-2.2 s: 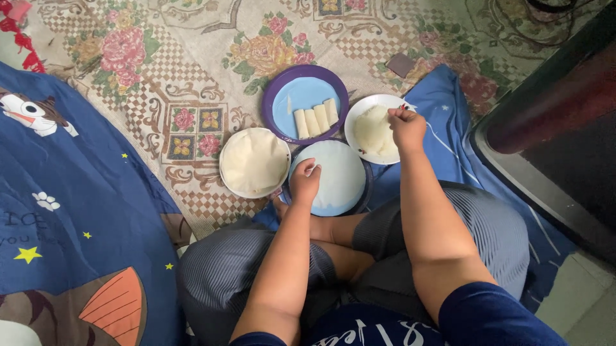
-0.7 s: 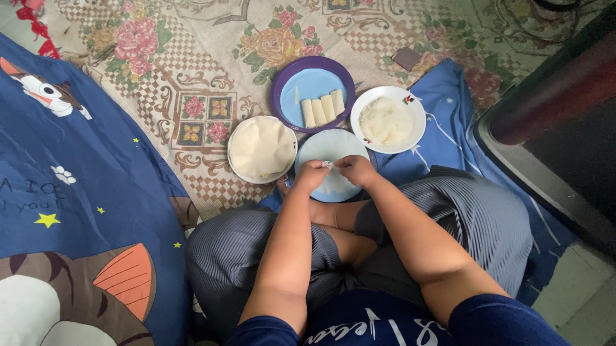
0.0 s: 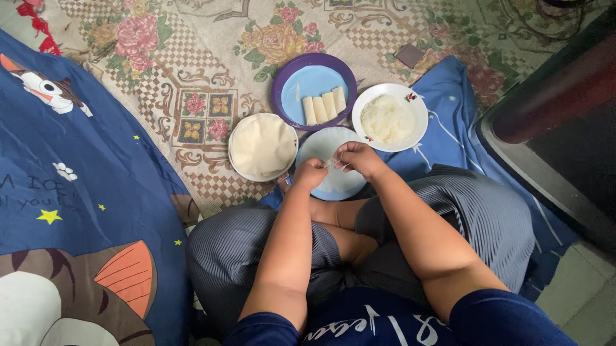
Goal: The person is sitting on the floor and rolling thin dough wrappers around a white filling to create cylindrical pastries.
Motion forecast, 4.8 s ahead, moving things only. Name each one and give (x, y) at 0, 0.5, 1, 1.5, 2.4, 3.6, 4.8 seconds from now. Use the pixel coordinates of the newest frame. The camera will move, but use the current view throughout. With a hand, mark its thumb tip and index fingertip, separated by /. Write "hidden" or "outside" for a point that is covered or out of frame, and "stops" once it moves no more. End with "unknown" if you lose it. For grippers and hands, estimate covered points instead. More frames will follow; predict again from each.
right hand: (337, 156)/(337, 156) (332, 166)/(333, 164) (335, 159)/(332, 155) (334, 168)/(334, 161) (337, 169)/(339, 167) (337, 178)/(338, 171) (343, 172)/(340, 165)

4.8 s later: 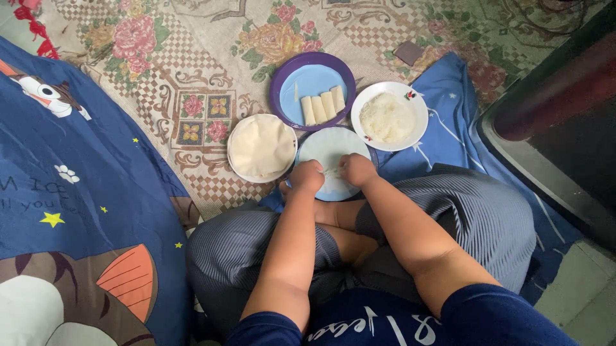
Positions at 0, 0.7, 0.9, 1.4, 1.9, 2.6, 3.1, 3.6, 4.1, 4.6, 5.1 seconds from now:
left hand: (318, 172)/(320, 170) (327, 183)/(323, 166) (328, 183)/(323, 169) (327, 183)/(321, 166) (321, 171)/(321, 173) (331, 157)/(328, 163) (336, 160)/(333, 160) stops
right hand: (343, 171)/(341, 164) (339, 172)/(338, 170) (338, 173)/(338, 170) (349, 167)/(347, 164) (343, 171)/(339, 170) (392, 133)/(394, 129) (372, 142)/(381, 129) (396, 145)/(398, 146) (397, 133)/(405, 120) (393, 137)/(393, 133) (394, 136)/(395, 131)

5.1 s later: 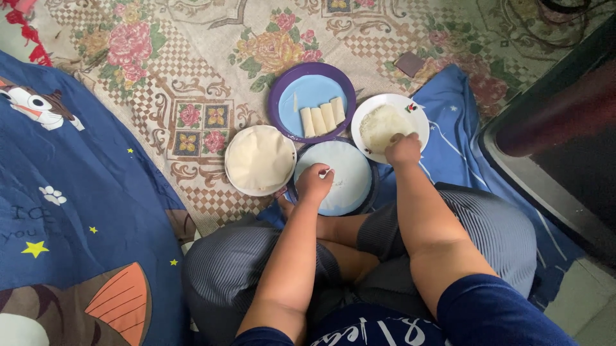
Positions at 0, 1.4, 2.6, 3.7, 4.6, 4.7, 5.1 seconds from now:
pinch of white shredded filling: (393, 140) (340, 153) (333, 177) (338, 173) (335, 175) stops
left hand: (332, 171)/(328, 169) (318, 161)/(328, 164) (335, 182)/(333, 172) stops
right hand: (393, 147)/(394, 142) (350, 156)/(347, 140) (341, 178)/(340, 173) (343, 169)/(340, 166) (340, 173)/(339, 170) stops

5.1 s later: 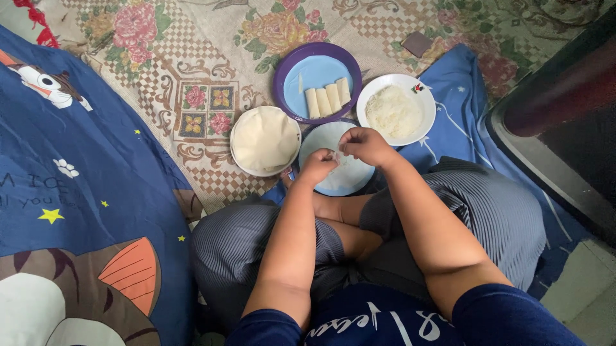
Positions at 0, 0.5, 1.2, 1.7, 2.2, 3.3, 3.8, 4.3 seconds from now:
left hand: (338, 162)/(336, 153) (325, 157)/(324, 151) (328, 164)/(334, 153) (329, 165)/(329, 159) (335, 173)/(331, 158) (321, 165)/(323, 159) (322, 168)/(328, 166) (322, 165)/(324, 165)
right hand: (343, 148)/(341, 145) (337, 163)/(337, 161) (335, 163)/(335, 154) (343, 156)/(342, 153) (344, 170)/(341, 165) (355, 159)/(347, 157) (354, 160)/(347, 163) (351, 161)/(344, 162)

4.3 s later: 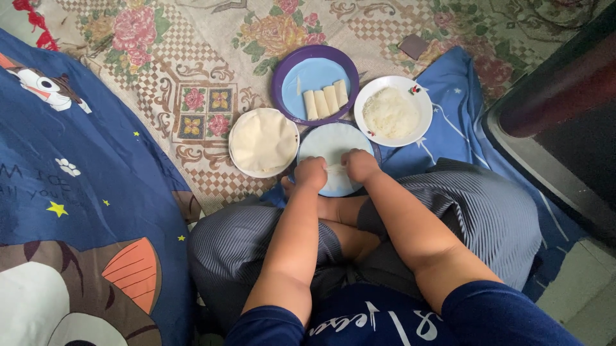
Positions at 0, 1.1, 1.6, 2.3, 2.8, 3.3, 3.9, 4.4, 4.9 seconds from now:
left hand: (321, 167)/(324, 168) (324, 171)/(322, 169) (317, 169)/(323, 165) (318, 164)/(315, 159) (315, 168)/(320, 167) (321, 166)/(320, 166) (326, 160)/(328, 157) (332, 147)/(329, 152) (336, 150)/(335, 150)
right hand: (350, 163)/(344, 164) (349, 166)/(346, 165) (348, 161)/(341, 159) (348, 163)/(342, 161) (346, 168)/(341, 166) (349, 162)/(343, 161) (341, 166)/(343, 165) (374, 116)/(377, 120) (396, 128)/(397, 119)

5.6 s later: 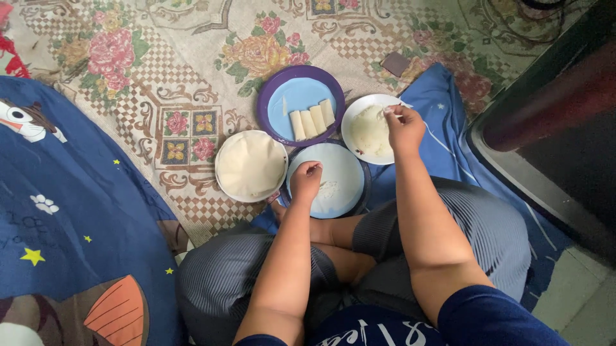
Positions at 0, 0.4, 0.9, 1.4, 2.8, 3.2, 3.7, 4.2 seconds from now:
pinch of white shredded filling: (388, 112) (366, 118) (327, 175) (327, 169) (325, 170) (323, 172) (321, 178) (322, 182)
left hand: (322, 167)/(320, 165) (317, 165)/(318, 163) (316, 159)/(328, 162) (332, 177)/(329, 171) (324, 179)/(324, 164) (330, 180)/(329, 178) (315, 178)/(315, 174) (315, 180)/(315, 177)
right hand: (386, 114)/(389, 110) (368, 116)/(370, 111) (332, 171)/(328, 167) (332, 162)/(330, 157) (327, 167)/(326, 161) (325, 170)/(324, 165) (329, 180)/(327, 176) (342, 192)/(342, 188)

